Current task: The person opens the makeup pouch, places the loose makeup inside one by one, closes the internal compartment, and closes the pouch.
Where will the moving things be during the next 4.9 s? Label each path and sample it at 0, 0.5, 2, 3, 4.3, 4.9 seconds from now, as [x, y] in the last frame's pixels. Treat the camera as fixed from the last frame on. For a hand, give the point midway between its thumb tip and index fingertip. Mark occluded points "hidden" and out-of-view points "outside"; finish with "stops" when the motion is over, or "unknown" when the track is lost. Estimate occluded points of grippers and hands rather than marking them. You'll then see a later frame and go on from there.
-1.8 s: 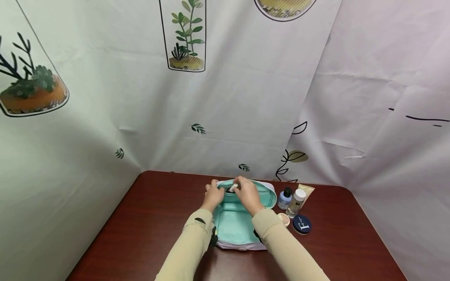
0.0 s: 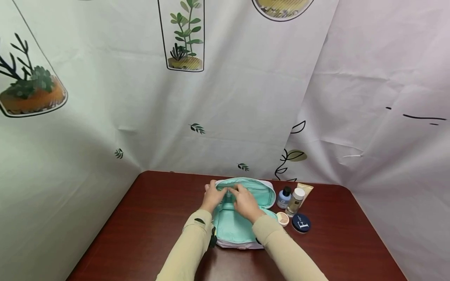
small round cream jar: [282, 219] [282, 219] hidden [264, 198] [242, 189] [241, 190]
right hand: [230, 195] [270, 195] [276, 215] [260, 199] [240, 191] [240, 193]

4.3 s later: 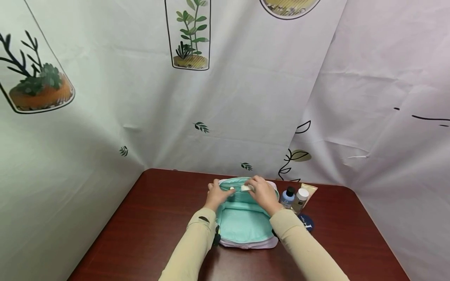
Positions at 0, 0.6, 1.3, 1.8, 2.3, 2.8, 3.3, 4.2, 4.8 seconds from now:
small round cream jar: [245, 188] [245, 189] [244, 193] [243, 196] stops
round navy compact: [307, 223] [307, 223] [307, 223] [307, 223] [307, 223] [305, 224] [303, 225] [299, 227] [282, 216]
right hand: [243, 191] [243, 192] [244, 195] [244, 200] [244, 201] [262, 202] [301, 229] [297, 228] [280, 220]

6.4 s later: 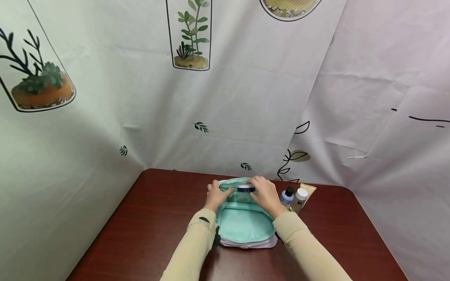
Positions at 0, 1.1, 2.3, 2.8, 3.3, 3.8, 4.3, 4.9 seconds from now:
round navy compact: [246, 189] [252, 189] [251, 192] [254, 194] stops
right hand: [245, 191] [250, 191] [249, 192] [250, 194] [252, 195] [255, 197] [255, 197] [293, 183]

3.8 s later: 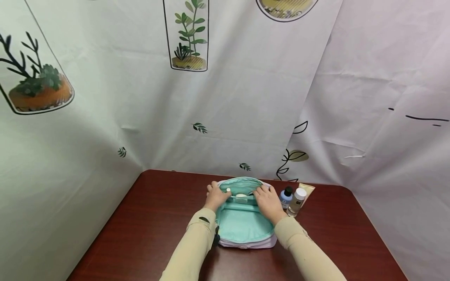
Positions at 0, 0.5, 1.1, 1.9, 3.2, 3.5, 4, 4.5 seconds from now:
clear bottle with white cap: [296, 202] [296, 202] [296, 202] [295, 206] [242, 205] [239, 208] [238, 210] [240, 214]
right hand: [254, 197] [254, 197] [292, 183] [297, 197] [251, 201] [247, 205] [247, 211] [252, 220]

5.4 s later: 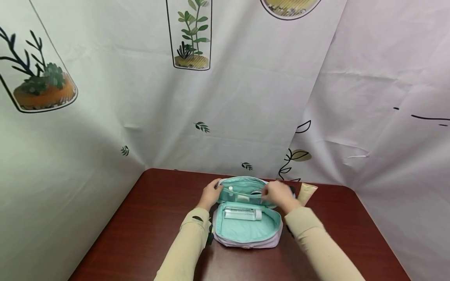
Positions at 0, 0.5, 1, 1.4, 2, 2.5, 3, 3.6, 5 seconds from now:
pale yellow tube with gold cap: [306, 194] [306, 194] [303, 197] [303, 198] [303, 198] [288, 199] [272, 200] [253, 204] [242, 222]
right hand: [262, 200] [302, 186] [304, 192] [305, 195] [301, 192] [287, 193] [275, 193] [261, 203] [252, 224]

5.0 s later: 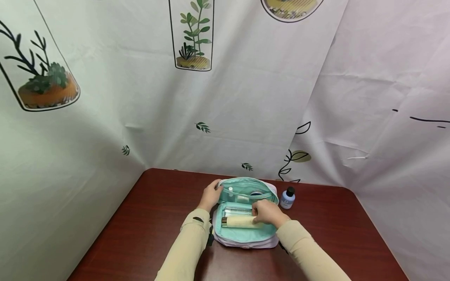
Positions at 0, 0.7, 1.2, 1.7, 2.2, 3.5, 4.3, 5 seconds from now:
blue bottle with black cap: [288, 198] [288, 198] [286, 200] [286, 201] [287, 202] [281, 204] [248, 214] [238, 230]
right hand: [252, 224] [252, 219] [286, 190] [288, 195] [288, 196] [279, 196] [256, 213] [247, 231]

